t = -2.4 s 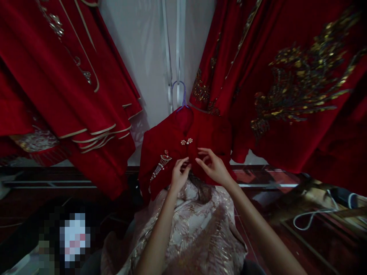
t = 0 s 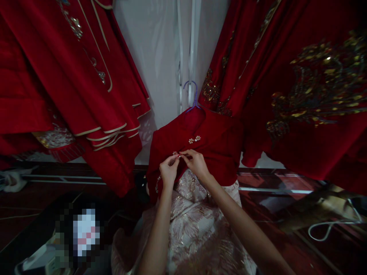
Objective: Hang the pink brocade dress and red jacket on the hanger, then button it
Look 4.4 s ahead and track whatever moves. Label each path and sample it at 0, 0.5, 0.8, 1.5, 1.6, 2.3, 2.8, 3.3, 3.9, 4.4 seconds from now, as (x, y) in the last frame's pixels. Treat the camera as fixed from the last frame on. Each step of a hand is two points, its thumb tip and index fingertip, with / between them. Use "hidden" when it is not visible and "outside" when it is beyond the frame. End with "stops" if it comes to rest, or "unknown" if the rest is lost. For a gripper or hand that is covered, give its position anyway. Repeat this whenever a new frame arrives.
left hand: (179, 158)/(179, 155) (176, 177)/(174, 171) (180, 174)/(179, 170) (189, 178)/(188, 171) (188, 178)/(188, 173) (190, 177)/(189, 177) (190, 178)/(190, 177) (184, 177)/(183, 174) (191, 178)/(188, 176) (193, 177)/(190, 175)
right hand: (183, 156)/(179, 153) (208, 169)/(204, 164) (199, 174)/(200, 168) (199, 178)/(200, 174) (196, 178)/(196, 174) (193, 174)/(191, 171) (194, 175)/(191, 172) (207, 170)/(206, 166) (197, 178)/(195, 174) (196, 176)/(196, 175)

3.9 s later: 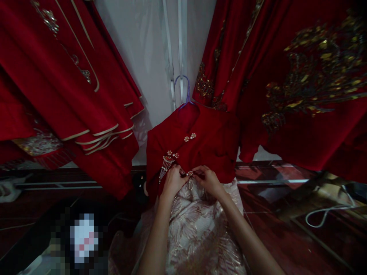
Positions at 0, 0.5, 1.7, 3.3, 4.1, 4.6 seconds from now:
red jacket with flower buttons: (192, 148) (192, 147) (192, 146) (195, 124) (153, 165) (153, 165)
pink brocade dress: (190, 229) (190, 229) (190, 229) (200, 210) (200, 208) (200, 212)
left hand: (188, 176)/(185, 174) (190, 175)/(186, 173) (179, 145)/(180, 144) (166, 131)/(160, 134) (160, 131)/(163, 133) (160, 153)/(161, 156)
right hand: (194, 175)/(192, 172) (192, 174)/(193, 172) (198, 181)/(198, 179) (219, 111)/(228, 117) (236, 112)/(232, 111) (250, 137)/(247, 135)

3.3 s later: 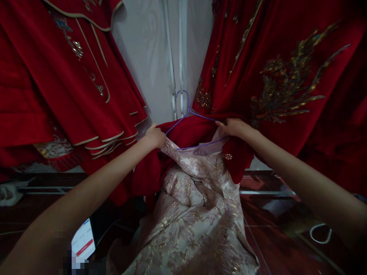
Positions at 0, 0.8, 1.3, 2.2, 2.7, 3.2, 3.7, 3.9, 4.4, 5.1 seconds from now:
red jacket with flower buttons: (192, 134) (154, 168) (154, 168) (154, 168) (154, 168) (154, 168) (154, 168) (154, 168) (154, 168) (149, 168)
left hand: (167, 139)/(161, 141) (161, 139)/(164, 140) (161, 159)/(161, 162) (192, 156)/(193, 159) (194, 154)/(196, 157) (182, 142)/(186, 143) (150, 148)/(153, 151) (150, 147)/(153, 149) (154, 139)/(161, 142) (158, 136)/(158, 138)
right hand: (215, 122)/(224, 127) (230, 123)/(227, 122) (243, 146)/(241, 144) (244, 126)/(242, 125) (240, 124)/(238, 123) (222, 119)/(221, 121) (220, 120)/(223, 121) (220, 120)/(223, 121) (220, 121)/(225, 123) (221, 121)/(226, 124)

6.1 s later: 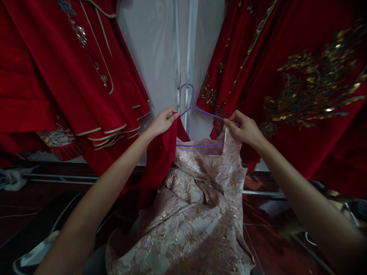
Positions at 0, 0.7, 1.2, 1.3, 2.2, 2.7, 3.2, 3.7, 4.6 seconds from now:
red jacket with flower buttons: (161, 155) (161, 150) (162, 146) (164, 145) (190, 135) (194, 135) (194, 135) (197, 134) (198, 140)
left hand: (177, 115)/(177, 118) (174, 115)/(176, 119) (170, 115)/(172, 118) (168, 117)/(169, 118) (171, 122)/(171, 122) (172, 123)/(171, 122) (172, 124)/(171, 123) (173, 124)/(172, 124) (171, 126)/(169, 126)
right hand: (225, 122)/(230, 124) (194, 138)/(189, 143) (196, 133)/(193, 127) (198, 127)/(196, 120) (253, 132)/(251, 126) (267, 125)/(266, 119) (254, 142)/(255, 134) (284, 141)/(279, 134) (210, 139)/(209, 131)

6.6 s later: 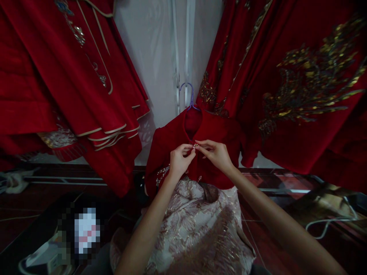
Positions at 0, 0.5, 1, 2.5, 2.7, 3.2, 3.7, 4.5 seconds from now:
left hand: (195, 151)/(195, 148) (196, 150)/(196, 147) (198, 151)/(199, 150) (186, 153)/(197, 153) (183, 154)/(190, 155) (179, 160)/(176, 155) (170, 156)/(165, 154) (177, 158)/(175, 153)
right hand: (199, 149)/(195, 143) (200, 147)/(197, 140) (201, 149)/(198, 141) (211, 165)/(209, 159) (202, 166)/(203, 163) (186, 168)/(188, 162) (174, 161)/(175, 158) (181, 156)/(180, 152)

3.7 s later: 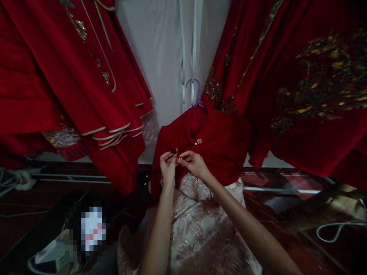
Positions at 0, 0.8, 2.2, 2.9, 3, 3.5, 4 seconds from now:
left hand: (176, 155)/(171, 153) (183, 157)/(181, 152) (184, 179)/(182, 173) (182, 175)/(182, 173) (181, 174)/(181, 172) (181, 179)/(182, 174) (184, 176)/(183, 174)
right hand: (180, 160)/(180, 157) (187, 155)/(186, 151) (207, 181)/(206, 168) (203, 176)/(204, 175) (202, 176)/(204, 176) (190, 180)/(190, 175) (186, 172)/(185, 171)

